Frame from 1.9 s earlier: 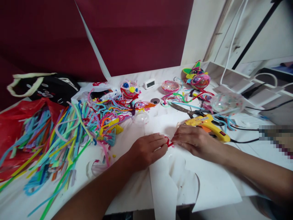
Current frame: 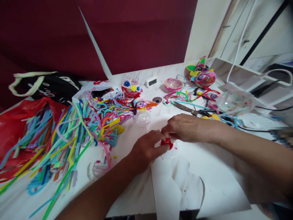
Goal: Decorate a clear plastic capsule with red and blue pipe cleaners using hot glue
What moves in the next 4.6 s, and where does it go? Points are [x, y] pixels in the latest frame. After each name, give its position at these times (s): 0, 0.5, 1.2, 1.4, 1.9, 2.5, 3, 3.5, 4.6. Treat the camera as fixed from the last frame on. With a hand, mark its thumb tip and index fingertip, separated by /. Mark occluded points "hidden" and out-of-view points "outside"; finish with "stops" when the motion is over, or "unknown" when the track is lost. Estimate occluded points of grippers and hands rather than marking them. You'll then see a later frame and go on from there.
left hand: [168, 150]/[171, 148] [168, 147]/[165, 142] [171, 156]/[161, 140] [169, 160]/[161, 139] [169, 162]/[166, 139] [170, 162]/[172, 143] [169, 160]/[174, 149] [168, 159]/[173, 149] [171, 160]/[176, 149]
right hand: [171, 138]/[170, 142] [172, 140]/[164, 138] [173, 140]/[161, 140] [173, 142]/[164, 141] [175, 144]/[174, 147] [174, 146]/[175, 145] [180, 142]/[177, 146] [178, 141]/[176, 147] [181, 146]/[177, 147]

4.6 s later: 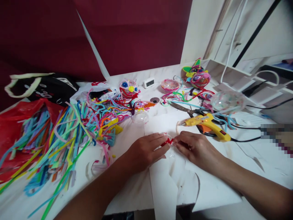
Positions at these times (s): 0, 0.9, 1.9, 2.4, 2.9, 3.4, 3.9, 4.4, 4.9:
right hand: [177, 143]/[174, 145] [177, 148]/[173, 148] [177, 149]/[174, 148] [176, 147]/[174, 148] [175, 145]/[175, 148] [180, 141]/[179, 142] [176, 145]/[177, 147] [175, 146]/[178, 148] [175, 146]/[179, 148]

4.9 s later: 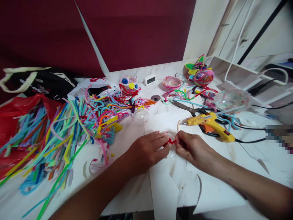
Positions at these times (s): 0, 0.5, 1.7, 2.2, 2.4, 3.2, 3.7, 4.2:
left hand: [167, 154]/[172, 147] [168, 155]/[172, 147] [168, 156]/[172, 149] [169, 154]/[171, 152] [169, 151]/[171, 152] [168, 149]/[172, 144] [165, 147]/[172, 141] [166, 152]/[174, 147]
right hand: [177, 146]/[181, 149] [184, 147]/[184, 148] [172, 154]/[166, 133] [170, 155]/[168, 140] [169, 155]/[169, 140] [173, 148]/[171, 147] [174, 146]/[172, 146] [173, 143]/[173, 142]

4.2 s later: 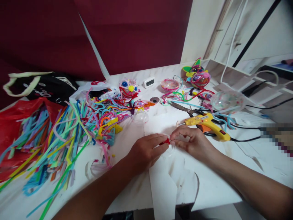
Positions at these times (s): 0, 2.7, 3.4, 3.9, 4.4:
left hand: [164, 151]/[172, 146] [159, 154]/[169, 148] [161, 155]/[169, 148] [161, 156]/[169, 149] [161, 157]/[168, 148]

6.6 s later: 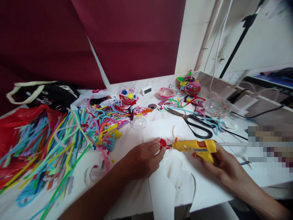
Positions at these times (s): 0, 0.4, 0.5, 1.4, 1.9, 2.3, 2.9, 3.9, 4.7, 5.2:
yellow hot glue gun: [198, 147] [198, 147] [198, 147] [198, 149] [198, 150] [198, 150] [198, 149] [198, 149] [195, 144] [194, 128]
left hand: [161, 159]/[167, 151] [161, 155]/[165, 150] [161, 155]/[165, 150] stops
right hand: [200, 158]/[198, 149] [200, 159]/[198, 150] [200, 159]/[198, 150] [202, 161]/[199, 154] [202, 162]/[198, 155] [203, 163]/[198, 154] [203, 160]/[200, 153] [202, 160]/[199, 151] [199, 154]/[197, 146] [198, 136]/[199, 126]

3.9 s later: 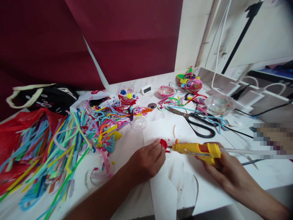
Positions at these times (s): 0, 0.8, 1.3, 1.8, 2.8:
yellow hot glue gun: [200, 150] [197, 144] [195, 128] [199, 128] [199, 128]
right hand: [205, 161]/[201, 152] [201, 154]/[199, 147] [200, 135]/[201, 125] [173, 153]/[170, 147] [172, 148]/[172, 151]

